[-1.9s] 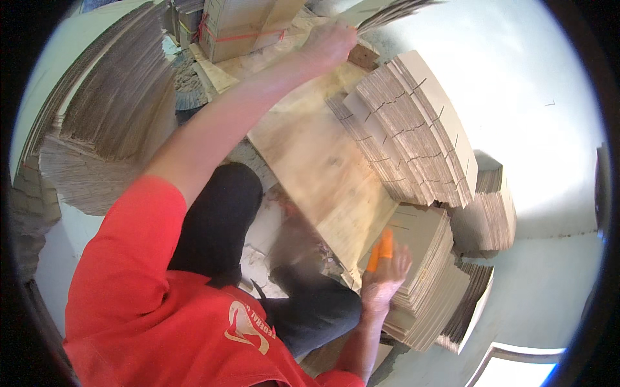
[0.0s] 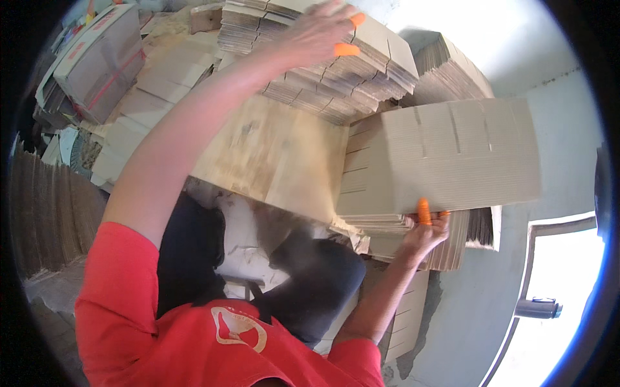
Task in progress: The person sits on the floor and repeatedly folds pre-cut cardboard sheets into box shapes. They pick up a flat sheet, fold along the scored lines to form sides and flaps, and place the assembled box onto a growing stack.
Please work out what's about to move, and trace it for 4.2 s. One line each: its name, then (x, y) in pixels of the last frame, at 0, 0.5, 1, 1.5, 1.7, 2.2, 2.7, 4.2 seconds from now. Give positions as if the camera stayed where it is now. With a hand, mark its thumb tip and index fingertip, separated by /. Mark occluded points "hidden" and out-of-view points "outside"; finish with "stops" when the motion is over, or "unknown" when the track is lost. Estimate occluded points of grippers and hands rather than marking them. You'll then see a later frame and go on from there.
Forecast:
short slotted cardboard sheet: (457, 155) (452, 142) (467, 136) (457, 130) (449, 130) (430, 125) (436, 129) (417, 121)
long slotted cardboard sheet: (329, 14) (336, 17) (325, 26) (304, 55) (288, 107) (296, 140) (300, 139) hidden
long slotted cardboard sheet: hidden hidden hidden hidden hidden (338, 21) (317, 32) (299, 136)
left hand: (351, 44)/(356, 18) (360, 49)/(360, 47) (367, 66)/(371, 62) (346, 119)/(349, 111) (341, 175)/(350, 159) (361, 51)/(362, 48) (356, 64)/(360, 61) (367, 50)/(371, 47)
right hand: (432, 203)/(440, 199) (426, 183)/(424, 194) (419, 193)/(417, 197) (409, 174)/(408, 163) (408, 170)/(407, 155) (391, 168)/(391, 151) (396, 175)/(395, 156) (371, 171)/(377, 159)

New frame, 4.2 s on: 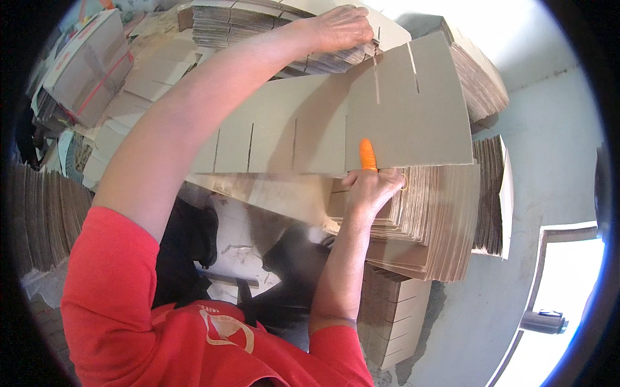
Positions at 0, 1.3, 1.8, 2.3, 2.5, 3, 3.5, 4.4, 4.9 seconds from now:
short slotted cardboard sheet: (412, 108) (408, 105) (410, 112) (395, 110) (395, 109) (391, 107) (307, 159) (315, 177) (315, 177)
long slotted cardboard sheet: (276, 131) (264, 148) hidden hidden hidden hidden hidden hidden hidden
long slotted cardboard sheet: (315, 8) (266, 38) (261, 110) (270, 134) (270, 134) (260, 148) hidden hidden hidden
long slotted cardboard sheet: hidden hidden hidden (314, 10) (312, 12) (264, 33) hidden hidden hidden
cardboard divider grid: hidden hidden hidden hidden hidden hidden (235, 164) (246, 143) (246, 143)
yellow rubber band: hidden hidden hidden hidden hidden hidden (397, 183) (406, 181) (409, 180)
left hand: (353, 31)/(357, 27) (332, 98)/(334, 91) (328, 179)/(327, 168) (349, 32)/(344, 27) (349, 36)/(346, 33) (341, 79)/(335, 76) (276, 104)/(288, 65) (258, 228)/(267, 201) (260, 228)/(268, 205)
right hand: (359, 167)/(366, 153) (369, 166)/(371, 158) (383, 156)/(389, 149) (375, 169)/(381, 147) (374, 166)/(381, 148) (371, 154)/(379, 142) (329, 107)/(326, 99) (386, 193)/(412, 182) (400, 179)/(406, 179)

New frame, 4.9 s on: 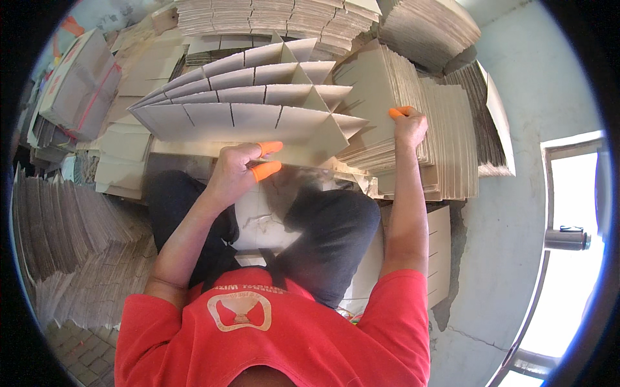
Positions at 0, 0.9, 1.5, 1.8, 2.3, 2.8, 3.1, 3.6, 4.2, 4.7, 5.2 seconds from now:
yellow rubber band: (401, 108) (424, 114) (336, 157) (335, 193) (349, 217) (354, 207) (357, 197) (352, 204) (351, 196) hidden hidden
left hand: (275, 168)/(278, 145) (326, 143)/(327, 109) (328, 138)/(333, 129) (337, 155)/(338, 148) (307, 209)/(310, 204) (324, 189)/(344, 187) (336, 208)/(347, 197) (289, 176)/(330, 134) (354, 241)/(363, 137) (301, 205)/(291, 167) (256, 136)/(256, 133)
right hand: (393, 111)/(398, 111) (433, 118)/(432, 108) (342, 164)/(339, 156) (339, 236)/(323, 231) (398, 203)/(365, 233) (384, 193)/(348, 198) (343, 186)/(341, 144) (383, 200)/(365, 190) (326, 186)/(325, 156) (385, 178)/(370, 150) (385, 120)/(405, 117)

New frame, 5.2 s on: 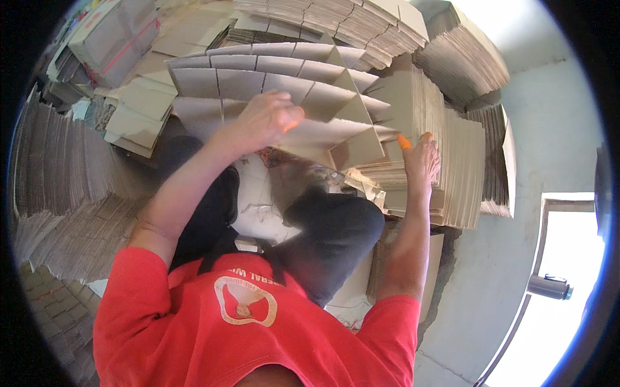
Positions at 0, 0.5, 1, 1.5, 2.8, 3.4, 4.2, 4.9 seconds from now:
cardboard divider grid: (286, 92) (272, 89) (261, 95) (256, 93) (255, 92) (255, 89) (253, 82) (280, 90)
short slotted cardboard sheet: (395, 106) (401, 107) (404, 69) (364, 69) (318, 80) (316, 81) (317, 81) (310, 99)
left hand: (289, 122)/(289, 119) (287, 125)/(289, 115) (278, 117)/(276, 113) (278, 116)/(277, 114) (274, 39)/(276, 37) (282, 37)/(277, 37) (271, 120)/(274, 120) (280, 122)/(278, 107)
right hand: (407, 138)/(426, 140) (420, 115)/(432, 118) (464, 134)/(489, 116) (418, 116)/(439, 87) (360, 116)/(366, 85) (350, 124)/(357, 87) (340, 115)/(339, 74) (410, 132)/(422, 131)

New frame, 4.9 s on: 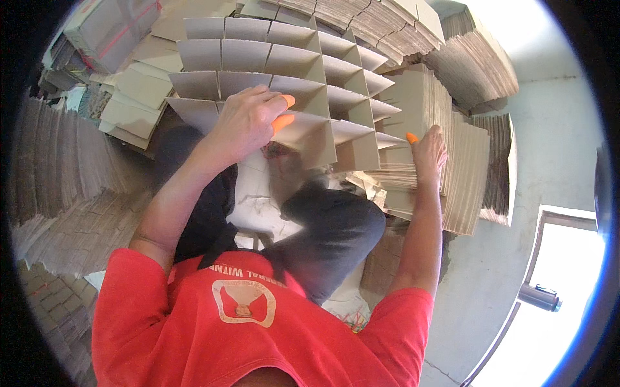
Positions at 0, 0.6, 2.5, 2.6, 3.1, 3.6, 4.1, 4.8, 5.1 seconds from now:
cardboard divider grid: (291, 85) (288, 84) (256, 75) (257, 74) (275, 74) (287, 85) (252, 80) (216, 77) (215, 70)
short slotted cardboard sheet: (407, 111) (430, 108) (287, 65) (280, 67) (276, 84) (276, 90) hidden hidden hidden
short slotted cardboard sheet: hidden hidden hidden hidden hidden (418, 111) (367, 39) (248, 40) (236, 39)
left hand: (289, 119)/(288, 103) (279, 123)/(279, 99) (261, 112)/(268, 106) (260, 110)/(268, 104) (266, 107)/(265, 102) (239, 111)/(245, 86) (220, 105)/(220, 95) (221, 98)/(217, 94) (218, 98)/(219, 94)
right hand: (417, 134)/(429, 134) (453, 133)/(454, 138) (295, 92)/(301, 76) (292, 86)/(298, 77) (360, 81)/(368, 72) (429, 131)/(445, 132) (427, 95)/(478, 67) (300, 62)/(313, 8) (287, 65)/(295, 10)

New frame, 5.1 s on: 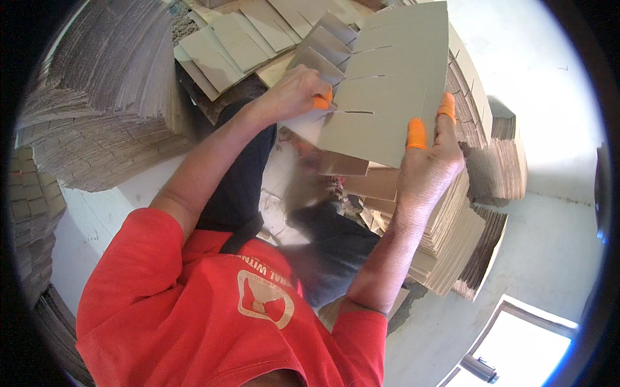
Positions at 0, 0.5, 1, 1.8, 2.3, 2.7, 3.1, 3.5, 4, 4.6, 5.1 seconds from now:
cardboard divider grid: (331, 77) (348, 100) (355, 103) (373, 120) (391, 169) (487, 172) (515, 136) (323, 15) (316, 36) stops
short slotted cardboard sheet: (392, 82) (371, 80) (354, 81) (331, 96) hidden hidden hidden hidden hidden hidden hidden
short slotted cardboard sheet: hidden hidden hidden (423, 183) (423, 183) (423, 183) (423, 183) (423, 183) (423, 183) (430, 184) (507, 223)
left hand: (320, 101)/(324, 99) (327, 106)/(324, 100) (324, 103)/(325, 97) (319, 104)/(340, 103) (373, 107)/(414, 103) (468, 145)/(470, 130) (497, 100)/(505, 79) outside (326, 39)/(321, 23) (335, 100)/(337, 85) (463, 111)/(476, 95)
right hand: (416, 127)/(444, 97) (388, 111)/(404, 85) (353, 102)/(364, 77) (405, 201)/(413, 188) (427, 260)/(433, 240) (486, 277)/(488, 245) (520, 212)/(512, 168) (435, 203)/(431, 192) (455, 234)/(459, 232) (449, 202)/(450, 204) (474, 236)/(482, 230)

